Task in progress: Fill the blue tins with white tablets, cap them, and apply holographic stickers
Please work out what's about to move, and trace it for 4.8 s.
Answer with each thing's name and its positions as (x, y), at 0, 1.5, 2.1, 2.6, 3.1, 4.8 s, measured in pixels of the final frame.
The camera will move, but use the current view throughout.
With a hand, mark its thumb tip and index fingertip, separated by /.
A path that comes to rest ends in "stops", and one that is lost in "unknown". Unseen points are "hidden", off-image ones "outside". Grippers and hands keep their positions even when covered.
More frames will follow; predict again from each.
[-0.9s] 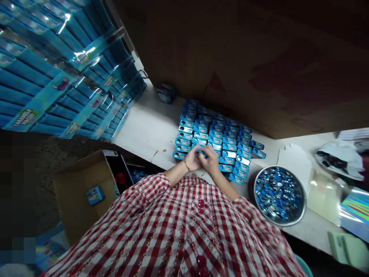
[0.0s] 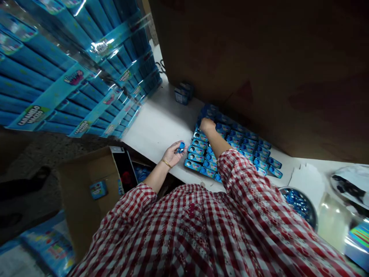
handful of blue caps: (180, 148) (188, 147) (182, 145) (183, 149) (181, 152) (177, 157)
left hand: (181, 143)/(183, 141) (189, 140)/(187, 141) (182, 137)/(183, 141) (185, 141)/(185, 143) (184, 146)/(182, 146) (179, 153)/(180, 149)

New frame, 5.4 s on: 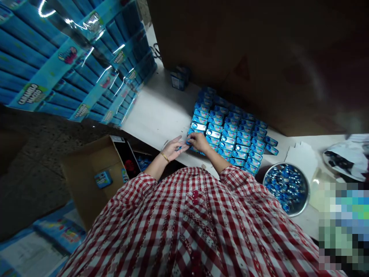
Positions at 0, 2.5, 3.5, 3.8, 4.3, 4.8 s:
metal bowl of blue caps: (286, 189) (308, 221) (317, 223) stops
pale green pocket scale: hidden outside (356, 251) stops
holographic sticker sheet: (354, 212) (354, 212) (310, 183) (286, 189) (247, 176) (237, 168)
left hand: (183, 145)/(183, 136) (287, 214)/(288, 210) outside (349, 229)/(339, 222) (290, 206)/(274, 196) (272, 185)/(257, 177)
right hand: (188, 141)/(186, 141) outside outside outside (278, 198)/(273, 188) (263, 181)/(257, 174)

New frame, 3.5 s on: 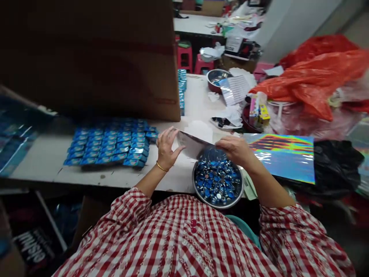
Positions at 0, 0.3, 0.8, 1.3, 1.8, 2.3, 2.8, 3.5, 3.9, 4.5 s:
holographic sticker sheet: (199, 146) (183, 161) (140, 166) (128, 162) (123, 156) (115, 152) stops
holographic sticker strip: hidden hidden hidden hidden hidden (45, 127) (68, 116) (83, 114) stops
left hand: (186, 147)/(179, 131) (141, 158)/(144, 158) (82, 162)/(90, 162) (64, 152)/(75, 154) (67, 138)/(71, 140) (45, 128)/(59, 129) (69, 117)/(71, 118) (85, 117)/(84, 115) (79, 117)/(78, 117) (81, 139)/(81, 140)
right hand: (217, 147)/(214, 149) (184, 147)/(182, 148) (99, 163)/(94, 157) (88, 156)/(78, 152) (60, 142)/(63, 144) (54, 123)/(63, 126) (76, 114)/(79, 116) (93, 114)/(95, 116) (95, 112)/(97, 113) (84, 137)/(86, 137)

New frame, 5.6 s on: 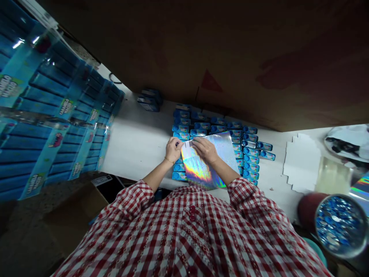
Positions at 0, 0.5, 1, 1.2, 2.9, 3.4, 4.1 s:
holographic sticker strip: hidden hidden hidden (188, 139) (178, 113) stops
left hand: (182, 142)/(181, 144) (189, 141)/(189, 144) (187, 140)/(188, 142) (187, 140)/(188, 142) (173, 113)/(174, 115) (188, 143)/(185, 139) (186, 138)/(185, 140)
right hand: (193, 146)/(190, 142) (193, 146)/(188, 142) (192, 145)/(189, 140) (190, 144)/(187, 141) (186, 114)/(185, 113) (193, 133)/(190, 130) (197, 138)/(194, 138)

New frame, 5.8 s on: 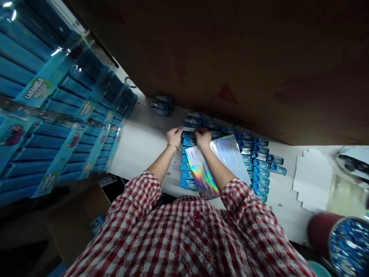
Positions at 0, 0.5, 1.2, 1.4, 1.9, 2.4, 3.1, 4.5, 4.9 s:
holographic sticker sheet: (217, 165) (217, 165) (219, 166) (220, 166) (221, 166) (220, 169) (219, 167) (221, 168) (222, 173)
holographic sticker strip: hidden hidden hidden hidden hidden (213, 148) (187, 136) (190, 135) (190, 135)
left hand: (182, 127)/(182, 131) (183, 128)/(184, 128) (202, 148)/(199, 147) (201, 145)/(199, 147) (201, 145)/(200, 147) (201, 146)/(201, 147) (179, 135)/(179, 131) (207, 146)/(205, 148) (207, 147)/(206, 148)
right hand: (195, 130)/(194, 131) (198, 129)/(196, 128) (207, 145)/(203, 141) (208, 150)/(203, 145) (206, 149)/(204, 144) (217, 149)/(215, 151) (195, 134)/(194, 137) (213, 151)/(208, 146) (226, 156)/(223, 157)

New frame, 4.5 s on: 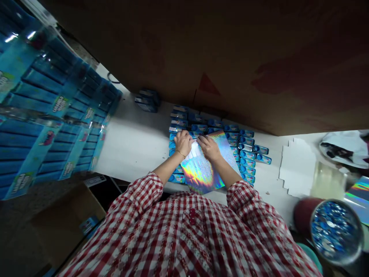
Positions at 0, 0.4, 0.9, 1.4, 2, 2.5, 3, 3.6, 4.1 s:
holographic sticker sheet: (208, 161) (208, 165) (206, 160) (206, 160) (207, 162) (210, 163) (209, 170) (214, 169) (214, 169)
holographic sticker strip: hidden (206, 149) (181, 142) (170, 137) hidden hidden (175, 139) stops
holographic sticker strip: hidden hidden hidden hidden hidden hidden (202, 153) (171, 148) (176, 144)
left hand: (194, 140)/(192, 142) (193, 140)/(193, 142) (177, 137)/(175, 135) (166, 137)/(162, 133) (185, 140)/(184, 138) (194, 143)/(193, 145) (191, 142)/(194, 144) (165, 145)/(166, 145) (168, 144)/(167, 139)
right hand: (200, 144)/(195, 140) (210, 147)/(207, 149) (188, 140)/(190, 143) (181, 136)/(181, 139) (205, 136)/(201, 131) (206, 146)/(200, 142) (210, 151)/(208, 154) (177, 146)/(177, 148) (184, 143)/(183, 143)

